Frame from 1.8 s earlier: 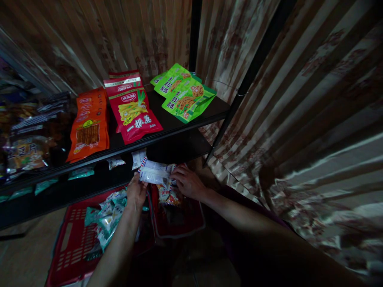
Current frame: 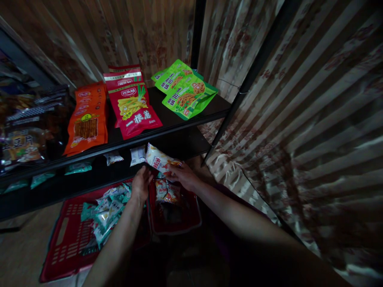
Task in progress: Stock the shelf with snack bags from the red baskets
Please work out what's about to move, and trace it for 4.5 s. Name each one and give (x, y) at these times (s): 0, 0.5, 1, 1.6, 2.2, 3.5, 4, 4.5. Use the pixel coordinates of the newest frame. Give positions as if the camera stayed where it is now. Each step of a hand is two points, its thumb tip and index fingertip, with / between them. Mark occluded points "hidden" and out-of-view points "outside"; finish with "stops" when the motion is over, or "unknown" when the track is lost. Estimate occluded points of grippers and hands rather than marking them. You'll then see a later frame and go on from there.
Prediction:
white and orange snack packet with striped edges: (162, 160) (160, 166) (157, 171) (161, 170) (172, 163) hidden hidden hidden
left hand: (142, 167)/(147, 166) (145, 164)/(148, 164) (145, 166)/(146, 166) (154, 163)/(152, 164) (172, 161)/(165, 157) (186, 133)/(185, 131) (185, 136)/(186, 133) (180, 139)/(182, 135)
right hand: (167, 166)/(166, 162) (168, 168)/(166, 170) (167, 173)/(168, 173) (171, 172)/(172, 170) unknown

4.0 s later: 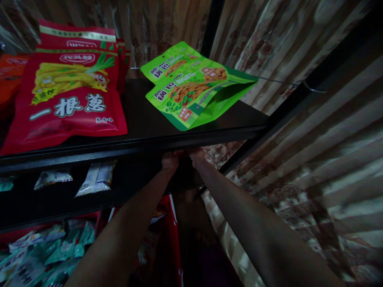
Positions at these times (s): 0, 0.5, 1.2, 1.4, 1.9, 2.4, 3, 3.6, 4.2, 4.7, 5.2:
white and orange snack packet with striped edges: (98, 177) (98, 177) (105, 174) (107, 191) (111, 217) (110, 228) (113, 229) (113, 208) (102, 227) (97, 223) (74, 232)
left hand: (177, 154)/(178, 151) (169, 158)/(172, 152) (105, 186)/(102, 173) (78, 200)/(94, 192) (72, 226)/(91, 226) (59, 273)/(76, 244) (77, 272)/(90, 248) (98, 239)/(99, 229) (69, 219)/(66, 220) (54, 220)/(51, 223) (57, 217)/(65, 221)
right hand: (185, 151)/(184, 149) (187, 152)/(186, 148) (132, 185)/(130, 178) (133, 186)/(139, 180) (132, 204)/(139, 197) (124, 201)/(132, 191) (125, 194)/(133, 189) (108, 242)/(125, 207) (108, 251)/(114, 217) (109, 234)/(117, 222) (94, 256)/(76, 252)

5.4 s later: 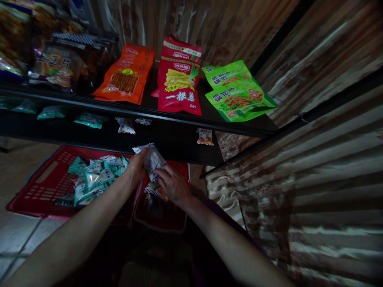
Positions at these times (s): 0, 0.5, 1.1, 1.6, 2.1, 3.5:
white and orange snack packet with striped edges: (152, 160) (153, 167) (164, 174) (167, 168) (167, 168) (212, 142)
left hand: (149, 149)/(152, 149) (146, 150)/(152, 152) (154, 152)/(158, 154) (160, 156)/(164, 157) (160, 154)/(163, 158) (212, 143)/(210, 139)
right hand: (159, 179)/(152, 173) (165, 165)/(161, 170) (173, 172)/(171, 177) (181, 169)/(178, 164) (168, 184)/(169, 162) (216, 149)/(214, 147)

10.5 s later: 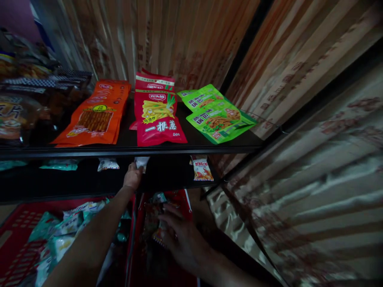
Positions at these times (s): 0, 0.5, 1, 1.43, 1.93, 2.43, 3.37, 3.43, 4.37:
white and orange snack packet with striped edges: (141, 163) (167, 212) (166, 218) (158, 208) (157, 211) (165, 214) (162, 217) (162, 218) (157, 200)
left hand: (141, 171)/(143, 171) (163, 225)/(162, 223) (150, 224)/(155, 224) (147, 227)/(144, 227) (148, 234)/(144, 226) (156, 240)/(152, 230) (161, 238)/(158, 231) (162, 240)/(159, 230) (141, 218)/(143, 217)
right hand: (164, 232)/(155, 218) (186, 208)/(187, 196) (171, 203)/(171, 197) (163, 201)/(176, 188) (170, 196)/(171, 196) (178, 196)/(179, 196) (173, 194)/(174, 195) (173, 194)/(174, 195) unknown

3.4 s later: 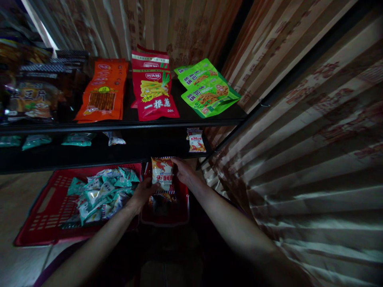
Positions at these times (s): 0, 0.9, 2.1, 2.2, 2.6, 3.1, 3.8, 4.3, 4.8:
white and orange snack packet with striped edges: (162, 174) (158, 162) (148, 171) (149, 171) (152, 167) (156, 169) (165, 173) stops
left hand: (162, 184)/(160, 181) (147, 173)/(149, 174) (135, 167)/(132, 167) (136, 165)/(133, 168) (150, 173)/(149, 172) (155, 178)/(155, 171) (161, 186)/(161, 178) (158, 184)/(158, 178) (159, 182)/(158, 177)

